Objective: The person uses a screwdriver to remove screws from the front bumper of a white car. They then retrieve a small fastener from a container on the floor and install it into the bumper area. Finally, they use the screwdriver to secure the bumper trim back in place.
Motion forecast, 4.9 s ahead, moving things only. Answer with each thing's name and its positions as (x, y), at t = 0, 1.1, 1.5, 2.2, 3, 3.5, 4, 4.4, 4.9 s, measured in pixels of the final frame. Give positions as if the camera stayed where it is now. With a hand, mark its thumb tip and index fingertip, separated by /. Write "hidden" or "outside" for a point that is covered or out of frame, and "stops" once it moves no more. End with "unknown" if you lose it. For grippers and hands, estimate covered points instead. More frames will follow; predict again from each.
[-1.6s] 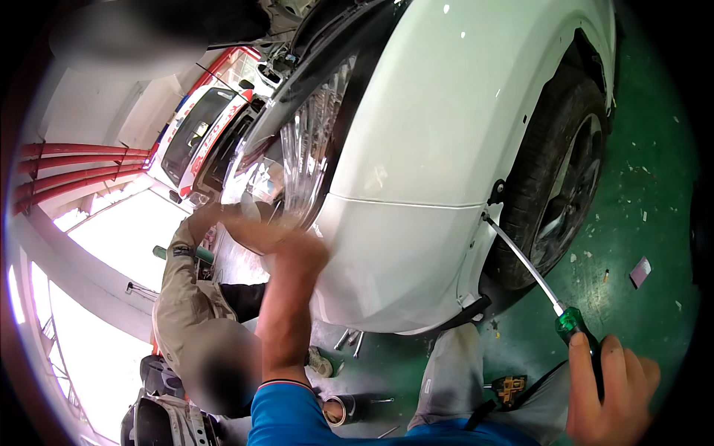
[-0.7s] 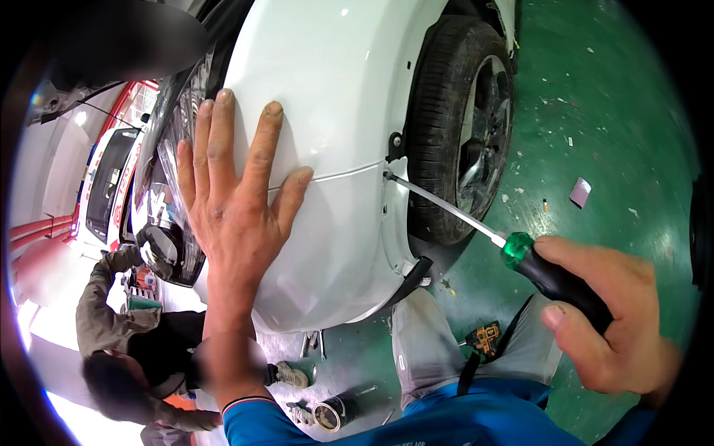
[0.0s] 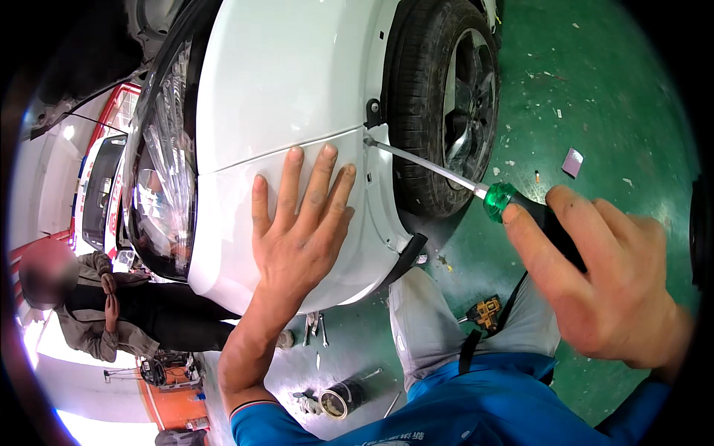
green and black handled screwdriver: (494, 197) (495, 189) (493, 197) (496, 213) (497, 204) (497, 207) (501, 209) (500, 206) (500, 202)
small metal screw: (369, 140) (361, 136) (361, 138) (373, 144) (390, 142) (388, 150) (392, 150) (385, 149) (381, 150)
left hand: (341, 208)/(348, 168) (340, 199)/(350, 160) (344, 203)/(348, 166) (357, 201)/(359, 163) (350, 193)/(357, 155) stops
right hand: (561, 266)/(528, 211) (564, 249)/(530, 195) (562, 267)/(530, 208) (554, 270)/(530, 229) (548, 245)/(530, 203) (546, 278)/(534, 194) (537, 277)/(537, 194) (541, 285)/(533, 213) (543, 287)/(539, 210)

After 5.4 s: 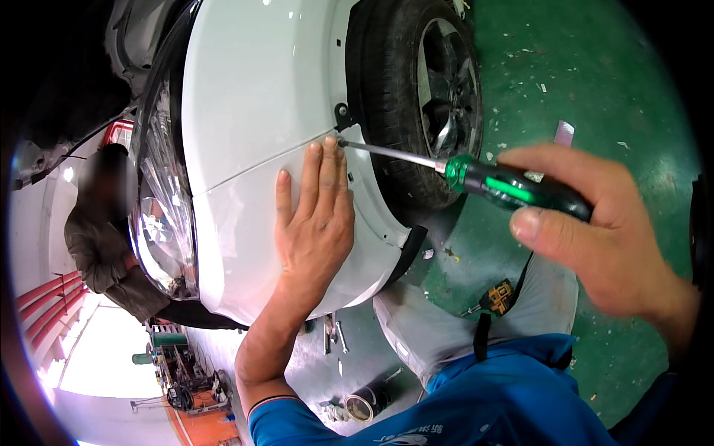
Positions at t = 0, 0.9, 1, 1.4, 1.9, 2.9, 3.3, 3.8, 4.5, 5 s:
green and black handled screwdriver: (462, 173) (451, 184) (462, 174) (451, 188) (457, 185) (457, 184) (456, 185) (459, 182) (453, 175) (445, 179)
small metal screw: (341, 143) (346, 140) (348, 140) (344, 139) (347, 139) (342, 140) (339, 142) (343, 140) (327, 152) (322, 151)
left hand: (336, 194)/(335, 155) (343, 188)/(325, 146) (341, 189)/(324, 146) (323, 186)/(325, 146) (326, 185)/(327, 144) (328, 185)/(329, 146) (326, 183)/(325, 147) (331, 181)/(331, 143) (333, 186)/(331, 151) (329, 185)/(324, 146)
right hand: (518, 249)/(504, 177) (525, 262)/(495, 194) (515, 255)/(496, 165) (520, 271)/(492, 207) (520, 269)/(493, 199) (518, 272)/(497, 183) (534, 256)/(491, 194) (531, 252)/(500, 188) (524, 235)/(505, 167) (508, 253)/(488, 162)

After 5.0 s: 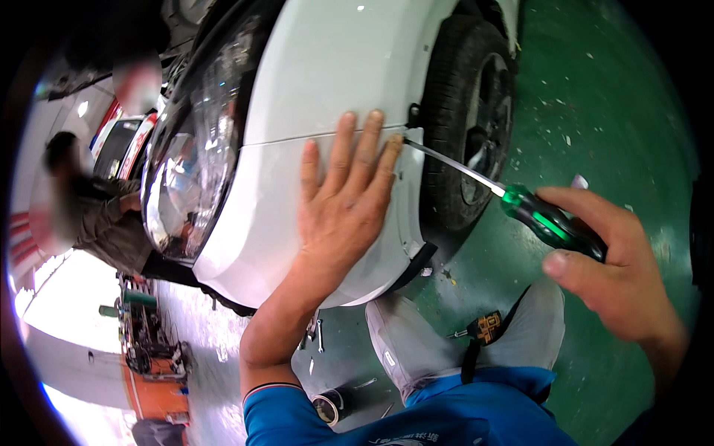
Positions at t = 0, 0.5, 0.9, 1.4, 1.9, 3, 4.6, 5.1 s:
small metal screw: (405, 140) (409, 138) hidden hidden hidden (462, 134) (458, 127) (452, 122)
left hand: (382, 177)/(390, 138) (388, 176)/(400, 138) (392, 179)/(401, 137) (390, 180)/(401, 138) (391, 176)/(400, 138) (313, 167)/(304, 119) (301, 139)/(268, 73) (352, 203)/(352, 155)
right hand: (553, 272)/(547, 194) (565, 275)/(562, 190) (565, 269)/(546, 199) (588, 257)/(555, 207) (572, 261)/(539, 211) (551, 281)/(537, 234) (552, 270)/(537, 230) (549, 260)/(540, 216)

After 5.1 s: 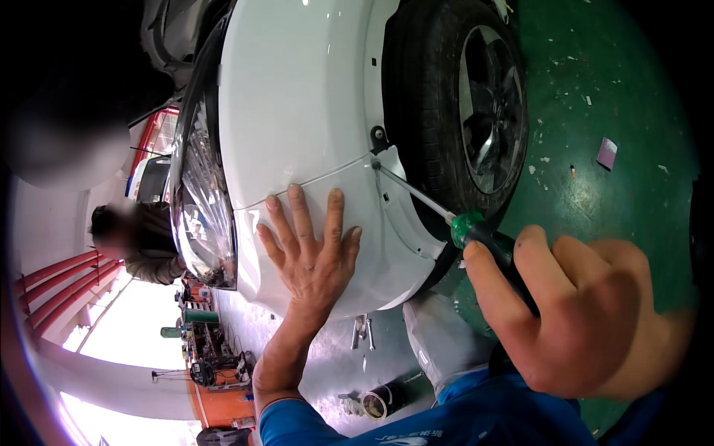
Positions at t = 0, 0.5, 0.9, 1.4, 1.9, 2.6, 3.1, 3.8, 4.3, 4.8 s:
green and black handled screwdriver: (461, 225) (466, 218) (470, 224) (453, 227) (458, 233) (460, 234) (452, 239) (452, 233) (450, 234) (448, 239)
small metal screw: (376, 165) (362, 164) (359, 176) (353, 180) (363, 178) (364, 175) (357, 183) (357, 187) (354, 191) (356, 194)
left hand: (348, 229)/(332, 190) (366, 212)/(365, 174) (371, 210)/(369, 175) (373, 204)/(370, 167) (389, 230)/(387, 199) stops
right hand: (513, 289)/(486, 249) (542, 291)/(497, 244) (546, 292)/(498, 244) (517, 305)/(483, 234) (529, 307)/(492, 259) (522, 314)/(488, 259) (491, 331)/(476, 243) (512, 312)/(490, 247) (506, 308)/(492, 238) (494, 319)/(480, 232)

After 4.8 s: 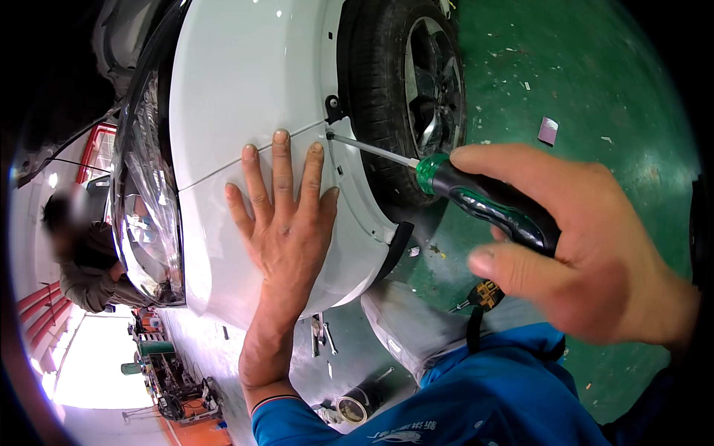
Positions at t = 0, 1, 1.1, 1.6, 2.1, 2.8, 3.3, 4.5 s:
green and black handled screwdriver: (435, 174) (435, 172) (441, 170) (431, 176) (429, 165) (425, 174) (429, 176) (577, 229)
right hand: (498, 253)/(468, 162) (513, 244)/(472, 175) (502, 248)/(472, 167) (521, 245)/(473, 191) (511, 231)/(459, 164) (516, 226)/(459, 167) (505, 240)/(464, 170) (585, 253)/(589, 230)

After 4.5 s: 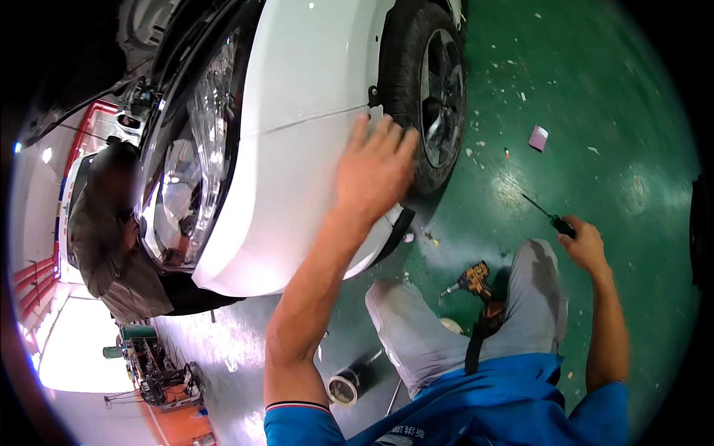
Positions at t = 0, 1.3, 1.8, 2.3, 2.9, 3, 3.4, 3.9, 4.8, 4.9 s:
green and black handled screwdriver: (554, 220) (540, 388) (562, 383) (543, 394) (591, 354) (590, 353) (520, 371) (382, 430) (322, 378) (324, 383)
cigarette: hidden hidden hidden hidden hidden hidden outside outside (354, 433) (357, 432)
left hand: (406, 168)/(412, 135) (287, 233)/(256, 167) (306, 241)/(282, 182) unknown
right hand: (562, 241)/(565, 222) (541, 404)/(541, 401) (562, 399)/(561, 397) (543, 408)/(544, 404) (594, 368)/(596, 363) (593, 365)/(595, 360) (530, 389)/(536, 374) (387, 445)/(393, 427) (316, 376)/(304, 369) (322, 379)/(311, 376)

